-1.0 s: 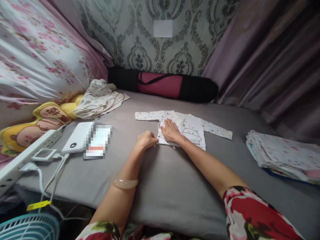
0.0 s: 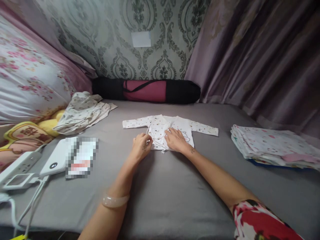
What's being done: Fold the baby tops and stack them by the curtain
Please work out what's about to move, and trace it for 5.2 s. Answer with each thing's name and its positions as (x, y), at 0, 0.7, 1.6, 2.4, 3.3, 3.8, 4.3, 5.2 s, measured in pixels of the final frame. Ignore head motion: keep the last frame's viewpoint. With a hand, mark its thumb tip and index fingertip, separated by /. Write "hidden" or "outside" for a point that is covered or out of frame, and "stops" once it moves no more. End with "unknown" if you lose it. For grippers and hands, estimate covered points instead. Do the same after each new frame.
left hand: (151, 141)/(152, 142) (152, 142)/(154, 142) (157, 144)/(160, 137) (158, 142)/(159, 137) (172, 130)/(175, 126) (188, 129)/(189, 124) (190, 130)/(189, 121) (169, 129)/(169, 122)
right hand: (165, 136)/(165, 132) (160, 135)/(163, 126) (173, 138)/(174, 130) (188, 123)/(184, 121) (215, 129)/(215, 129) (215, 126)/(213, 126) (211, 113)/(210, 112) (181, 117)/(179, 113)

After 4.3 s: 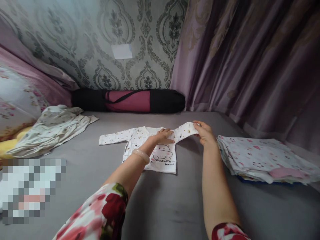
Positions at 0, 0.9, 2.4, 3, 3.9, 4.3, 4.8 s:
left hand: (174, 142)/(174, 132) (150, 143)/(150, 135) (132, 156)/(133, 147) (67, 186)/(64, 176) (102, 137)/(99, 138) (104, 136)/(101, 137) (103, 132)/(102, 132)
right hand: (193, 124)/(192, 122) (162, 129)/(160, 125) (144, 139)/(148, 132) (143, 138)/(148, 131) (144, 138)/(146, 133) (140, 133)/(139, 130) (125, 136)/(128, 130)

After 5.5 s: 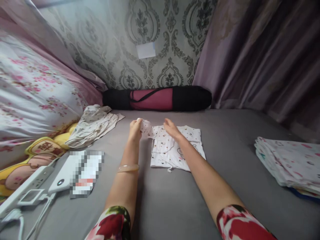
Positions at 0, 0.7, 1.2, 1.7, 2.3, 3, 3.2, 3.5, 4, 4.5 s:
left hand: (143, 118)/(143, 120) (167, 115)/(175, 120) (161, 133)/(164, 126) (158, 136)/(163, 128) (170, 132)/(170, 130) (171, 132)/(168, 128) (171, 132)/(168, 128) (169, 132)/(164, 127) (166, 131)/(162, 127) (170, 129)/(166, 124)
right hand: (164, 123)/(164, 118) (186, 124)/(178, 126) (183, 132)/(181, 121) (187, 132)/(185, 124) (171, 136)/(170, 130) (174, 134)/(177, 129) (175, 133)/(177, 128) (181, 132)/(185, 127) (187, 131)/(193, 127) (182, 131)/(186, 125)

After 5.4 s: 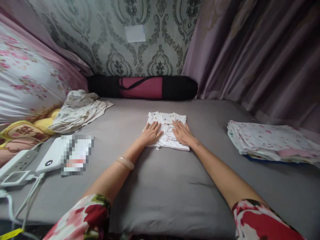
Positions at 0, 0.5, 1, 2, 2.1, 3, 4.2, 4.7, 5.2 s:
white printed baby top: (166, 131) (167, 131) (166, 130) (167, 130) (167, 130) (167, 129) (169, 139) (169, 132) (170, 132)
left hand: (163, 132)/(161, 124) (166, 136)/(165, 127) (164, 142)/(163, 133) (151, 147)/(150, 142) (149, 147)/(148, 145) (146, 139)/(149, 137) (146, 147)/(147, 148) (150, 124)/(152, 122) (151, 124)/(151, 124)
right hand: (173, 130)/(173, 122) (169, 134)/(168, 126) (167, 141)/(165, 132) (170, 151)/(164, 143) (174, 149)/(169, 145) (185, 144)/(176, 136) (198, 152)/(190, 156) (189, 127)/(185, 124) (188, 127)/(190, 126)

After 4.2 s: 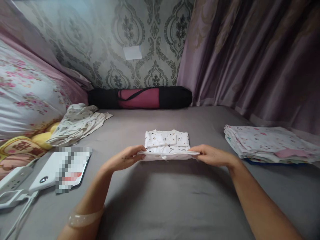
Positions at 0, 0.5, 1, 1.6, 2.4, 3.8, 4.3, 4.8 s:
white printed baby top: (167, 146) (167, 140) (168, 139) (168, 139) (166, 140) stops
left hand: (144, 155)/(145, 156) (148, 132)/(150, 131) (149, 133)/(149, 133) (146, 131)/(146, 132) (163, 138)/(162, 133) (152, 133)/(149, 130) (149, 133)/(151, 129) (150, 134)/(154, 133)
right hand: (196, 158)/(190, 163) (187, 134)/(182, 131) (186, 134)/(187, 132) (187, 133)/(188, 133) (165, 140)/(162, 134) (176, 135)/(180, 128) (171, 135)/(174, 128) (167, 137)/(168, 131)

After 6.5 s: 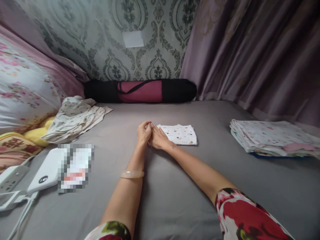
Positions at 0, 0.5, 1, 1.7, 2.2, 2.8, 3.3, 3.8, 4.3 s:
white printed baby top: (171, 135) (171, 135) (171, 135) (174, 117) (172, 136) stops
left hand: (150, 124)/(152, 122) (154, 129)/(154, 125) (154, 129)/(153, 128) (155, 113)/(154, 111) (149, 137)/(156, 142) (164, 133)/(167, 127) (166, 135)/(169, 129) (169, 133)/(168, 127) (168, 131)/(167, 127)
right hand: (148, 135)/(149, 126) (181, 127)/(180, 124) (188, 129)/(186, 126) (197, 117)/(192, 114) (199, 143)/(188, 143) (176, 132)/(172, 126) (173, 134)/(171, 127) stops

